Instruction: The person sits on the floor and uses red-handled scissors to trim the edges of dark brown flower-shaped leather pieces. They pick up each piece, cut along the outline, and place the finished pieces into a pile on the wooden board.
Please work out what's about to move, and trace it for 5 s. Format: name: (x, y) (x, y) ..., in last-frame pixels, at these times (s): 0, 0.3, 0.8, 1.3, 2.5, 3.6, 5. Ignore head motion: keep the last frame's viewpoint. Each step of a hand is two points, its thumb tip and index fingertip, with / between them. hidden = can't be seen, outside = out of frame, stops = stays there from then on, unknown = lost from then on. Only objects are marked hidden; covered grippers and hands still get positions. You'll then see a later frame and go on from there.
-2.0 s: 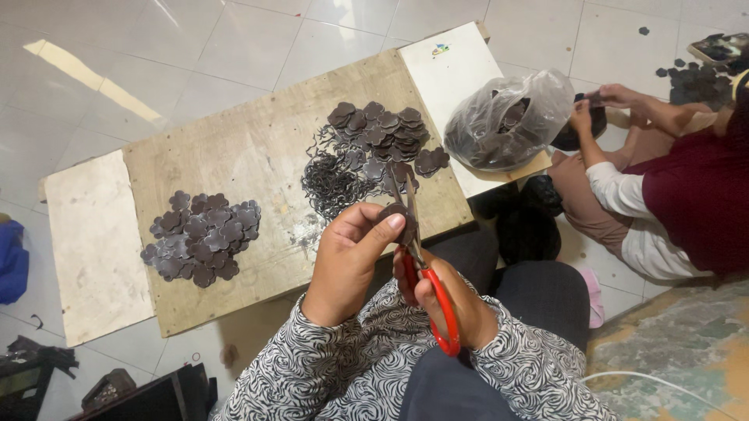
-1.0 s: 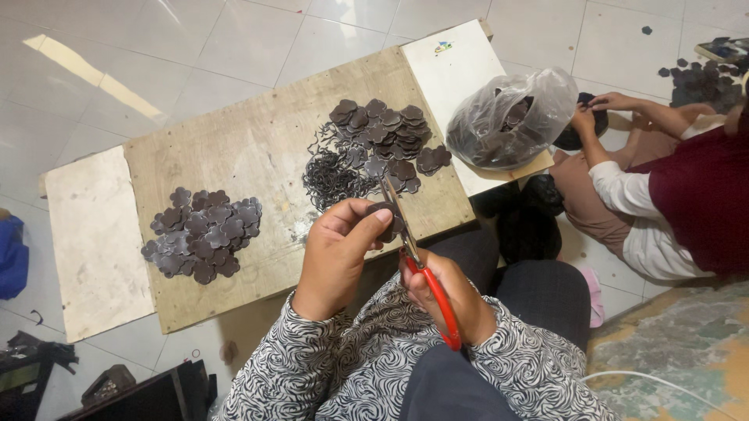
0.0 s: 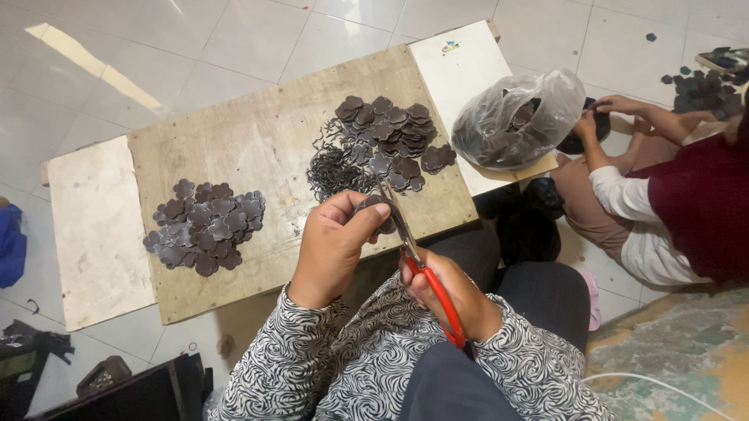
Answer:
red-handled scissors: (419, 262) (424, 262) (427, 259) (427, 261) (436, 257) (437, 259) (444, 259)
dark brown flower-shaped leather piece: (376, 213) (381, 213) (385, 212) (382, 206) (393, 200) (393, 200) (403, 199)
left hand: (380, 209)/(382, 214) (386, 209)/(386, 215) (392, 209)/(391, 213) (387, 204)/(388, 207) (397, 208)/(400, 215) stops
right hand: (416, 279)/(407, 283) (423, 280)/(410, 283) (426, 276)/(415, 284) (425, 274)/(419, 286) (433, 269)/(422, 281) (437, 272)/(424, 282) (446, 278)/(434, 283)

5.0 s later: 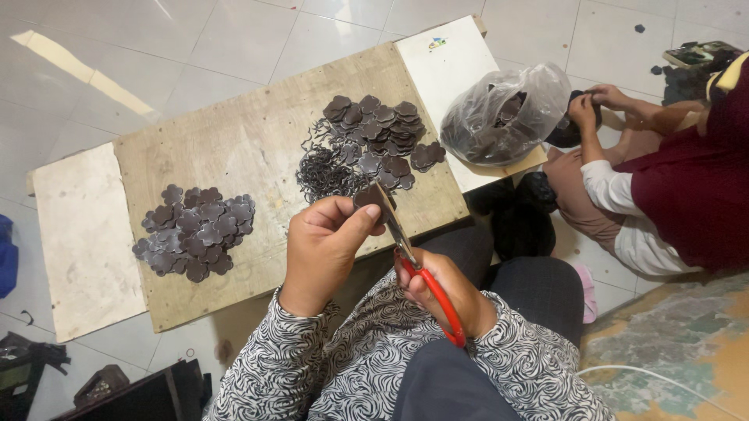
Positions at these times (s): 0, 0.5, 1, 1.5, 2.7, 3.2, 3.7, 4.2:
red-handled scissors: (415, 263) (413, 259) (407, 260) (403, 262) stops
dark brown flower-shaped leather piece: (373, 202) (376, 199) (371, 202) (369, 206) (370, 221) (373, 223) (371, 225) (363, 222)
right hand: (416, 283)/(408, 287) (412, 280)/(402, 282) (410, 277)/(396, 285) (405, 283)/(384, 283) (408, 276)/(380, 284) (399, 277)/(386, 281) (399, 276)/(392, 285) (396, 274)/(394, 287)

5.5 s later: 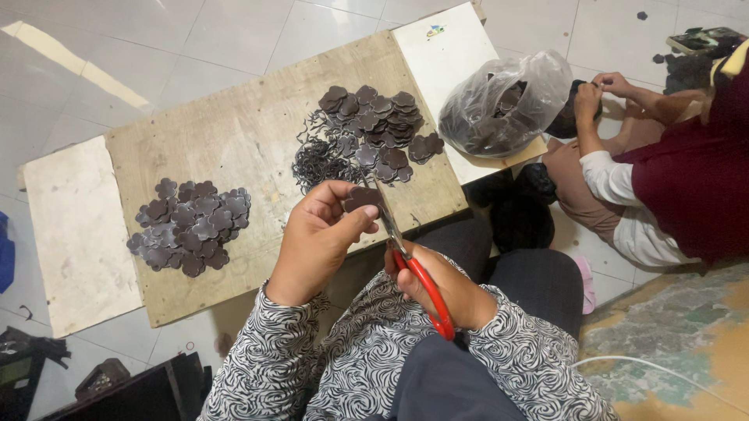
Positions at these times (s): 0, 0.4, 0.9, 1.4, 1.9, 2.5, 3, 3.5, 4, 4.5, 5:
red-handled scissors: (405, 254) (404, 257) (406, 257) (408, 253) (410, 254) (410, 257) (407, 256) (402, 263) (396, 267) (386, 278) (359, 300)
dark brown flower-shaped leather piece: (364, 201) (362, 207) (362, 207) (364, 203) (364, 203) (361, 205) (361, 200) (360, 214) (356, 219) (348, 230) (310, 256)
left hand: (370, 210)/(365, 199) (371, 216)/(358, 203) (370, 217)/(358, 203) (371, 212)/(357, 199) (370, 212)/(358, 200) (364, 214)/(352, 202) (360, 209)/(350, 196) (360, 223)/(350, 211) (356, 228)/(344, 217) (344, 236)/(338, 229) (312, 263)/(310, 252)
right hand: (401, 274)/(391, 274) (401, 278)/(392, 278) (405, 276)/(400, 283) (410, 273)/(399, 277) (409, 277)/(401, 278) (402, 273)/(402, 280) (398, 269)/(401, 278) (396, 283)/(396, 282) (388, 286)/(389, 284) (383, 304)/(379, 294) (350, 331)/(353, 314)

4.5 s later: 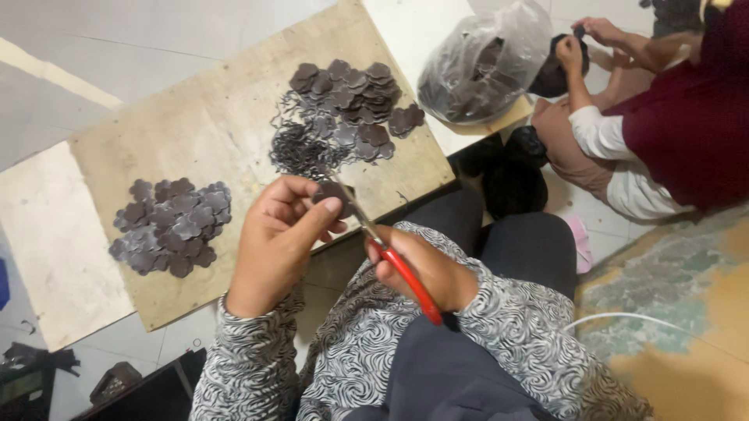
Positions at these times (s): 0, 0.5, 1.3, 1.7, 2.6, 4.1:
red-handled scissors: (382, 244) (353, 270) (310, 320) (340, 295) (353, 283) (361, 282)
dark brown flower-shaped leather piece: (335, 198) (293, 228) (263, 263) (293, 243) (320, 231) (301, 237)
left hand: (330, 204)/(323, 197) (296, 235)/(292, 223) (259, 265)/(263, 259) (290, 247)/(292, 243) (322, 237)/(320, 240) (298, 233)/(298, 238)
right hand: (379, 272)/(376, 264) (345, 303)/(349, 287) (301, 372)/(297, 335) (333, 335)/(318, 308) (342, 313)/(335, 297) (354, 308)/(357, 305)

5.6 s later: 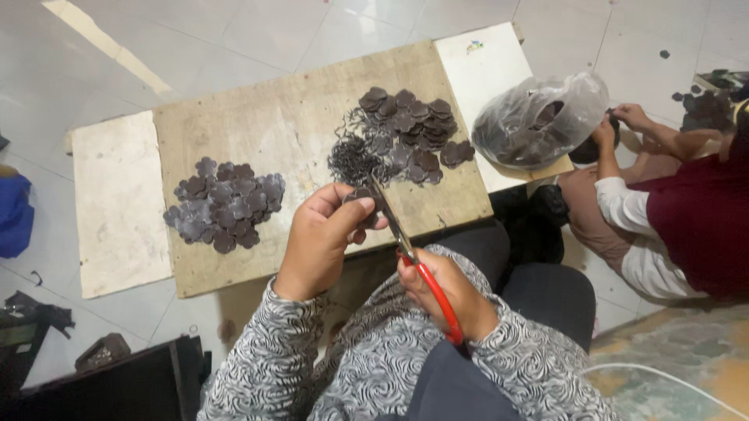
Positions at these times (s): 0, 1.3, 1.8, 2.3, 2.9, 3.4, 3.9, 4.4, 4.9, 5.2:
dark brown flower-shaped leather piece: (364, 205) (375, 194) (371, 190) (373, 197) (379, 198) (378, 198) (383, 192) (391, 193) (388, 195) (389, 200)
left hand: (365, 201)/(365, 206) (378, 200)/(381, 199) (374, 197)/(375, 192) (378, 205)/(377, 197) (384, 208)/(379, 198) (381, 208)/(376, 198) (379, 203)/(369, 189) (389, 204)/(379, 189) (386, 206)/(377, 193) (387, 209)/(382, 203)
right hand: (404, 269)/(406, 283) (409, 258)/(408, 275) (411, 254)/(404, 268) (410, 273)/(400, 274) (414, 261)/(403, 273) (419, 260)/(415, 278) (413, 263)/(416, 277) (415, 265)/(410, 271) stops

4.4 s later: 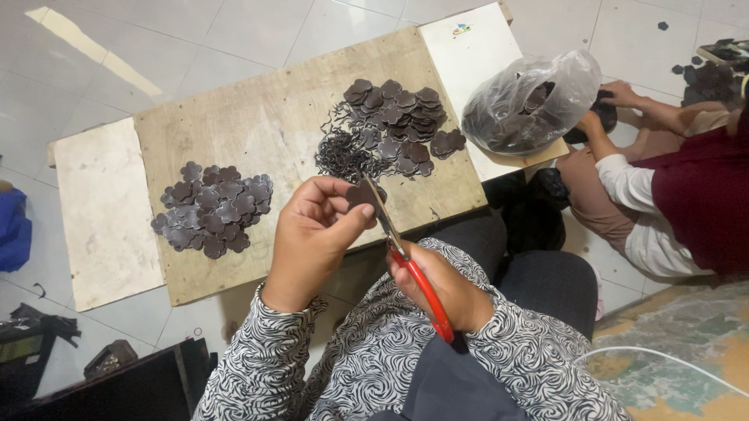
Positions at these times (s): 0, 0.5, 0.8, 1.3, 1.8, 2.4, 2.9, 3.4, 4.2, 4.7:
red-handled scissors: (404, 256) (402, 256) (403, 258) (397, 263) (397, 271) (406, 274) (415, 260) stops
dark brown flower-shaped leather piece: (366, 196) (364, 198) (366, 203) (364, 215) (363, 217) (375, 227) (382, 215) (384, 219) (380, 215) (377, 213)
left hand: (364, 208)/(354, 192) (362, 210)/(352, 196) (364, 213)/(359, 207) (362, 219)/(358, 214) (364, 223)/(358, 221) (376, 231)/(376, 231) (378, 216)/(375, 208) (380, 216)/(377, 212) (374, 212)/(373, 210) (371, 210)/(368, 207)
right hand: (394, 271)/(393, 275) (397, 270)/(393, 279) (397, 274)/(391, 278) (400, 287)/(382, 285) (406, 296)/(378, 293) (413, 299)/(371, 279) (418, 279)/(392, 279) (414, 278)/(396, 281) (409, 270)/(403, 282) (405, 267)/(403, 280)

